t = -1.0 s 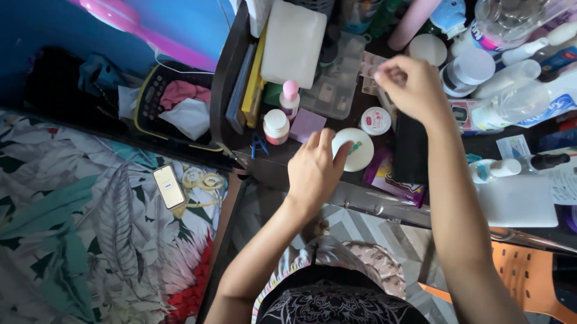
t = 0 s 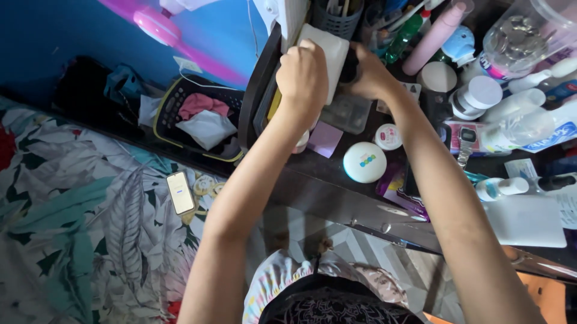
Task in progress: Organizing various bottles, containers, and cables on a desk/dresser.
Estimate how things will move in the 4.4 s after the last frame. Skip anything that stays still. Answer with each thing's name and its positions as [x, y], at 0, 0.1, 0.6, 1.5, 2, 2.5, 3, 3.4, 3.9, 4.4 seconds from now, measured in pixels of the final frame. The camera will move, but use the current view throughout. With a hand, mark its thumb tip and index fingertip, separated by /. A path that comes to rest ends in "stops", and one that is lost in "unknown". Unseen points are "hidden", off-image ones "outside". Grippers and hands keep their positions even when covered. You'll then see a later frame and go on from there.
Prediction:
white tissue pack: [325, 58] [327, 59] [328, 52] outside outside outside stops
round black and teal lid: hidden hidden hidden hidden hidden [340, 73] [345, 70] [353, 54] [398, 70] [351, 77]
black ring band: hidden hidden hidden hidden hidden hidden hidden [348, 85] [438, 86] [340, 115]
small white packet: hidden hidden hidden [309, 69] [309, 69] [316, 68] [311, 64] [312, 61] [309, 59] [310, 55]
left hand: [314, 58]/[310, 54] [308, 60]/[302, 54] [307, 65]/[299, 42] outside [510, 13]/[507, 5] [308, 67]/[313, 53] [301, 85]/[301, 69] [309, 72]/[311, 57] [351, 70]/[358, 54] [311, 78]/[314, 63]
right hand: [339, 89]/[349, 42] [344, 83]/[348, 42] [329, 46]/[341, 37] outside [575, 16]/outside [334, 82]/[342, 57] [338, 72]/[345, 56] [363, 58]/[360, 44] [417, 59]/[400, 56] [352, 77]/[359, 56]

